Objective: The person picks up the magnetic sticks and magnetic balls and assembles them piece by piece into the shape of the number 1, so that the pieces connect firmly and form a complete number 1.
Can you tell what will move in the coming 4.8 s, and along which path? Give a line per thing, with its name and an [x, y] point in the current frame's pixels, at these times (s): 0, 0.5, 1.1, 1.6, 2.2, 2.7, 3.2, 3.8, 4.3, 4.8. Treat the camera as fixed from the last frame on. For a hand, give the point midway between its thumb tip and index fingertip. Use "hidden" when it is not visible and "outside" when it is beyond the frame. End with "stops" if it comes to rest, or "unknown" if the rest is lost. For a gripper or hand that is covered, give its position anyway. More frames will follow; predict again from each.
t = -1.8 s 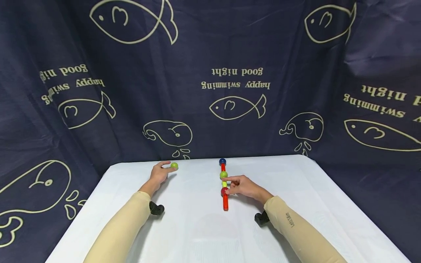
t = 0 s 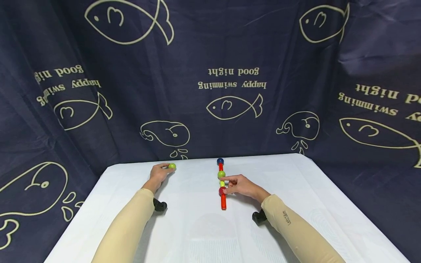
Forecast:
lime green magnetic ball: [172, 167] [173, 167] [174, 167] [178, 169] [183, 171] [188, 175] [195, 180] [205, 192] [213, 203] [217, 209]
left hand: [171, 167] [172, 168] [174, 168] [178, 170] [182, 171] [187, 176] [195, 182] [206, 194] [214, 205] [218, 210]

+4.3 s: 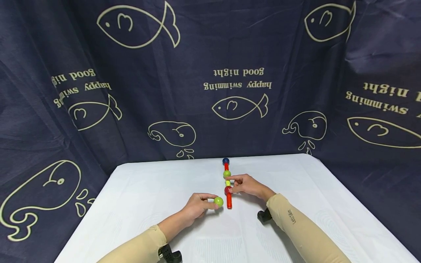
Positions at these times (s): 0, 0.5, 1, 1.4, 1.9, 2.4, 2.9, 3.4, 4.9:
lime green magnetic ball: [218, 202] [222, 207] [223, 208] [223, 209] [223, 208] [223, 208] [224, 209] stops
left hand: [219, 204] [224, 209] [225, 210] [224, 211] [225, 211] [225, 211] [225, 211] [226, 212] [228, 214]
right hand: [228, 186] [228, 185] [228, 186] [227, 189] [228, 196] [229, 202] [229, 202] [229, 202] [228, 196]

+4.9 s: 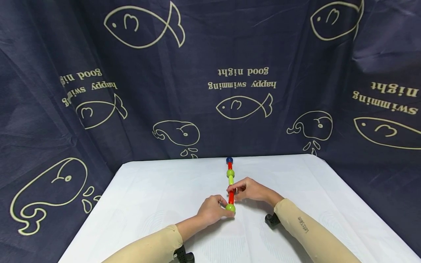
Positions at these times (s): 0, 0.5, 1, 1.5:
right hand: [231, 196] [233, 186] stops

